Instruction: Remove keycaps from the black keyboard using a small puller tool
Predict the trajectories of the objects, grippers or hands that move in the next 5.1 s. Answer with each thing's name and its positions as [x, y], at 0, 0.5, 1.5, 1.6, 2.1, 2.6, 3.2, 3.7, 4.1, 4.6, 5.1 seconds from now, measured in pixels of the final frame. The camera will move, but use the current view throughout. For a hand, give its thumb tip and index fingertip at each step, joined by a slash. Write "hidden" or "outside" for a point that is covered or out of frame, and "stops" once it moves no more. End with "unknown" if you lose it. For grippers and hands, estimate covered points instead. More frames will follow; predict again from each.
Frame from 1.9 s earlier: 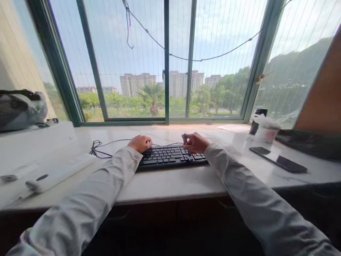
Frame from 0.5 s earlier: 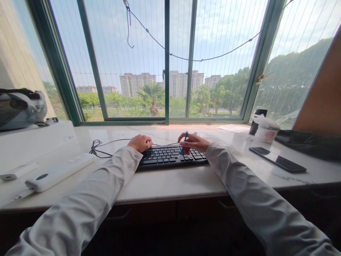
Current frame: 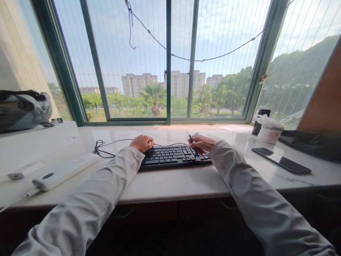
small blue keyboard brush tool: [193, 144] [195, 137] [179, 139] [180, 138] [181, 132] [178, 139] [176, 139] [176, 141] [178, 141] [177, 141] [179, 136]
right hand: [187, 146]/[194, 147] [189, 136]/[193, 140] [176, 140]/[178, 142] [177, 140]/[180, 142] [179, 132]/[180, 136] [177, 139]/[177, 142] [175, 139]/[173, 140] [174, 141]/[176, 148] [175, 142]/[178, 146] [176, 142]/[176, 146] [175, 137]/[178, 141]

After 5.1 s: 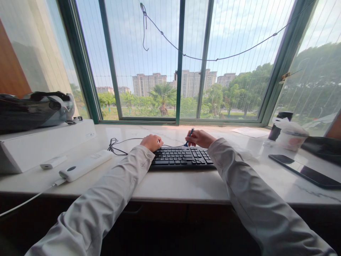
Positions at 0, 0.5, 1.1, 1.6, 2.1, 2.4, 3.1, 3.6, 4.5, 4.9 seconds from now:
small blue keyboard brush tool: [189, 138] [193, 141] [185, 140] [188, 144] [192, 138] [186, 141] [184, 146] [184, 147] [187, 151] [182, 152]
right hand: [185, 139]/[188, 143] [190, 143]/[193, 145] [180, 142]/[183, 146] [185, 145]/[189, 148] [189, 139]/[192, 143] [183, 141]/[184, 145] [179, 148]/[184, 149] [178, 148]/[184, 150] [181, 152]/[188, 155] [177, 153]/[183, 155]

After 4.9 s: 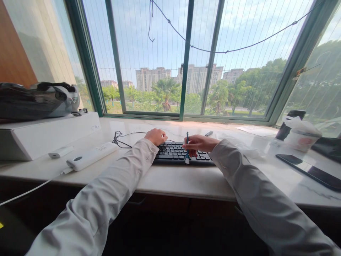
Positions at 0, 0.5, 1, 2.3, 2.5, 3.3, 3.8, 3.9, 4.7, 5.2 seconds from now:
small blue keyboard brush tool: [188, 147] [186, 146] [189, 143] [183, 145] [181, 144] [164, 144] [142, 144] [139, 145] [135, 141] [145, 142]
left hand: [165, 138]/[165, 140] [165, 138]/[165, 140] [166, 138]/[165, 140] [160, 131]/[158, 133] [145, 129]/[143, 132] [139, 138]/[139, 140] [137, 137]/[137, 139] [137, 137]/[137, 139] [134, 134]/[133, 136] [135, 135]/[134, 137]
right hand: [182, 147]/[188, 150] [180, 145]/[187, 147] [182, 143]/[188, 145] [176, 144]/[181, 147] [174, 144]/[180, 148] [158, 144]/[164, 147] [135, 143]/[141, 145] [132, 144]/[137, 146] [129, 141]/[133, 146] [141, 141]/[145, 146]

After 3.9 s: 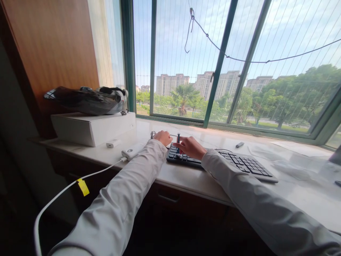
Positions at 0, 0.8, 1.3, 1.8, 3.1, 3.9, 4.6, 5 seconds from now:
small blue keyboard brush tool: [178, 146] [174, 142] [184, 144] [179, 147] [183, 146] [185, 146] [186, 150] [193, 151]
right hand: [173, 144]/[175, 146] [170, 141]/[172, 146] [180, 143]/[183, 148] [175, 146]/[176, 150] [178, 146]/[180, 150] [181, 146]/[182, 152] [181, 149]/[186, 154] [188, 150]/[192, 154]

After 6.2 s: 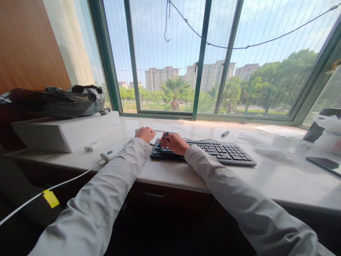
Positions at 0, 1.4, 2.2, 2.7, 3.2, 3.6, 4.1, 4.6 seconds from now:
small blue keyboard brush tool: [164, 141] [182, 140] [195, 141] [207, 140] [210, 133] [181, 127] [160, 139] [163, 140]
right hand: [159, 141]/[162, 148] [177, 142]/[182, 144] [191, 142]/[195, 143] [205, 141]/[206, 143] [207, 135]/[210, 138] [178, 126]/[180, 131] [163, 132]/[158, 140] [164, 135]/[160, 142]

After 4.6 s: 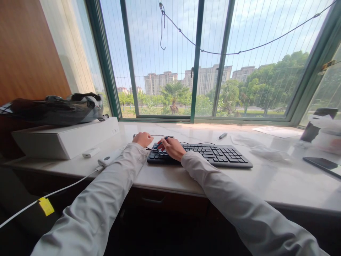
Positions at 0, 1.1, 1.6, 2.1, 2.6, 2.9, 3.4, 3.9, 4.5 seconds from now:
small blue keyboard brush tool: [160, 144] [174, 141] [183, 141] [198, 139] [206, 136] [192, 136] [166, 138] [164, 144] [167, 141]
right hand: [161, 139]/[157, 146] [172, 137]/[173, 143] [181, 135]/[182, 143] [194, 134]/[196, 141] [205, 136]/[205, 136] [203, 133]/[205, 133] [167, 136]/[166, 138] [163, 140]/[162, 143] [168, 137]/[168, 142]

